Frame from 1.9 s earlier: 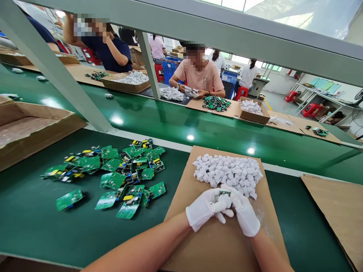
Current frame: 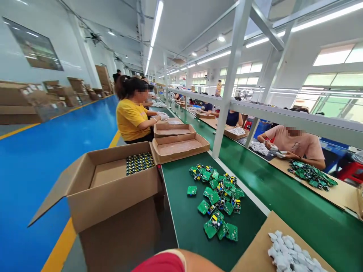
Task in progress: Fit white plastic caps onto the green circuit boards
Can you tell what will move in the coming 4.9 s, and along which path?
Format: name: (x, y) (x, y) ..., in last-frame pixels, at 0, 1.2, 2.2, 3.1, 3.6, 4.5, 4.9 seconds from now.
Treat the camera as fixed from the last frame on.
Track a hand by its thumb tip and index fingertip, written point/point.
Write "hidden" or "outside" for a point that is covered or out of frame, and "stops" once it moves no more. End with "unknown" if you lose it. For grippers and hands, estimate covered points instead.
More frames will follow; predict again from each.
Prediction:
green circuit board: (231, 232) (231, 232) (231, 232) (240, 231) outside outside outside

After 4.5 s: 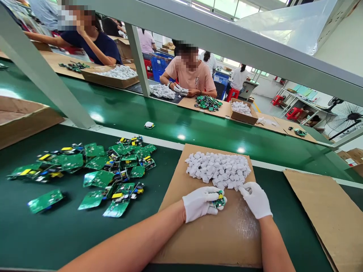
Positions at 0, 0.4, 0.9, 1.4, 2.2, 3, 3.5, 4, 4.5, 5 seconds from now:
green circuit board: (219, 199) (219, 198) (220, 198) (219, 198) (217, 196) (215, 209) (217, 216) (214, 209) (214, 211) (214, 190)
left hand: (221, 195)/(223, 194) (221, 195)/(223, 194) (221, 194)/(223, 194) (221, 194)/(223, 194) (218, 189)/(223, 188) (229, 197)/(232, 197) (232, 207)/(230, 212) (227, 197)/(230, 195) (226, 194)/(230, 191) (215, 189)/(218, 184)
right hand: (242, 187)/(242, 188) (239, 188)/(242, 191) (240, 188)/(243, 187) (243, 182)/(246, 185) (242, 185)/(243, 181) (250, 186)/(244, 186) (227, 214)/(222, 200) (251, 195)/(247, 188) (237, 194)/(236, 193) (224, 209)/(222, 213)

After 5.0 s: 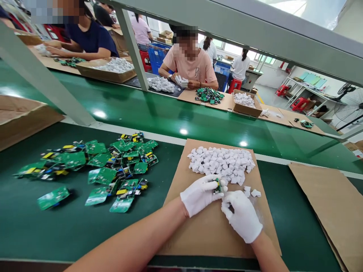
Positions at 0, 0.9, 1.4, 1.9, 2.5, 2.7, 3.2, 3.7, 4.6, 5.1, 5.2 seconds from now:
green circuit board: (218, 186) (212, 179) (218, 186) (219, 183) (222, 186) (219, 180) (218, 182) (219, 184) (219, 185) (221, 185) (218, 183)
white plastic cap: hidden hidden (233, 197) (235, 181) (228, 185) (226, 185) (224, 185) (225, 186) (225, 189) stops
left hand: (219, 185)/(221, 180) (212, 172)/(217, 167) (219, 181)/(221, 180) (220, 183)/(223, 178) (222, 188)/(225, 185) (221, 183)/(222, 177) (222, 191)/(222, 183) (225, 189)/(226, 187) (226, 188)/(227, 190) (225, 188)/(223, 195) (224, 187)/(223, 193)
right hand: (228, 204)/(226, 208) (221, 223)/(226, 195) (230, 208)/(231, 189) (243, 182)/(236, 177) (233, 185)/(228, 181) (232, 190)/(230, 181) (229, 191)/(228, 185) (228, 190)/(224, 184) (221, 195)/(229, 172) (223, 193)/(227, 173) (222, 193)/(223, 179)

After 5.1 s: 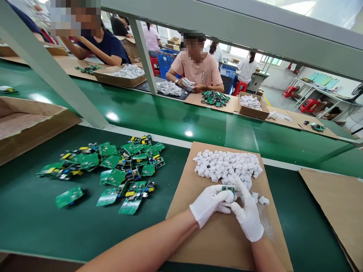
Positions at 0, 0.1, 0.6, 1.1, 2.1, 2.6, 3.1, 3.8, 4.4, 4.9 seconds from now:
green circuit board: (228, 190) (225, 189) (228, 192) (231, 192) (232, 198) (232, 194) (228, 192) (230, 192) (231, 188) (202, 160)
white plastic cap: (234, 196) (233, 196) (228, 196) hidden hidden hidden (227, 199) (229, 196) (232, 194) (202, 161)
left hand: (232, 195)/(231, 202) (231, 193)/(230, 200) (233, 198)/(234, 197) (234, 194)/(235, 200) (232, 197)/(236, 195) (235, 199)/(240, 200) (234, 202)/(234, 205) (233, 194)/(234, 197) (232, 192)/(234, 193) (203, 134)/(201, 129)
right hand: (230, 200)/(234, 178) (229, 200)/(230, 185) (228, 200)/(233, 177) (230, 194)/(226, 183) (236, 193)/(229, 180) (232, 193)/(227, 182) (231, 194)/(226, 184) (232, 193)/(226, 183) (245, 192)/(242, 176) (228, 198)/(226, 182)

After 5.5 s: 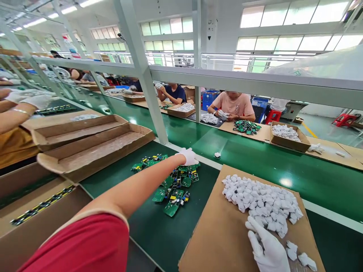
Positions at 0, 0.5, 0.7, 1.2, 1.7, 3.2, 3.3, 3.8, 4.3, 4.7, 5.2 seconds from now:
green circuit board: hidden (201, 163) (229, 183) (253, 225) (254, 228) (248, 220) stops
white plastic cap: hidden hidden hidden hidden hidden (272, 252) (270, 246) (257, 228) (255, 228) (254, 228) hidden
left hand: (199, 162)/(197, 160) (204, 168)/(203, 164) (232, 190)/(234, 189) (255, 231)/(257, 231) (256, 232)/(259, 233) (253, 230)/(257, 215) (253, 231)/(255, 215) (251, 238)/(256, 217) (255, 234)/(260, 221) (258, 230)/(261, 230) (259, 232)/(260, 235)
right hand: (252, 235)/(249, 219) (261, 232)/(256, 218) (273, 229)/(268, 215) (278, 226)/(283, 220) (289, 227)/(288, 220) (272, 260)/(271, 245) (276, 251)/(272, 240) (263, 236)/(260, 226) (257, 234)/(254, 223) (255, 234)/(252, 225) (255, 239)/(255, 224)

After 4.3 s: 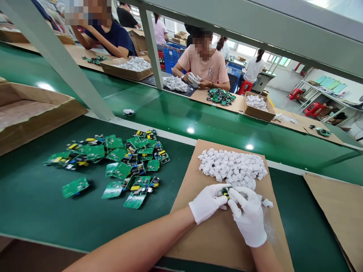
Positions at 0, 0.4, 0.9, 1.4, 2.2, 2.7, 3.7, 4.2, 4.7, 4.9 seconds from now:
left hand: (233, 200)/(236, 187) (236, 197)/(238, 195) (236, 199)/(236, 200) (234, 196)/(237, 199) (236, 202)/(236, 205) (238, 203)/(238, 205) (233, 192)/(230, 197) (231, 189)/(233, 195) (231, 188)/(235, 190) (234, 194)/(234, 187)
right hand: (233, 198)/(231, 190) (232, 198)/(230, 192) (232, 203)/(232, 191) (231, 198)/(230, 184) (232, 204)/(236, 180) (228, 198)/(229, 182) (227, 188)/(223, 178) (224, 195)/(226, 177) (230, 187)/(225, 176) (228, 189)/(226, 176)

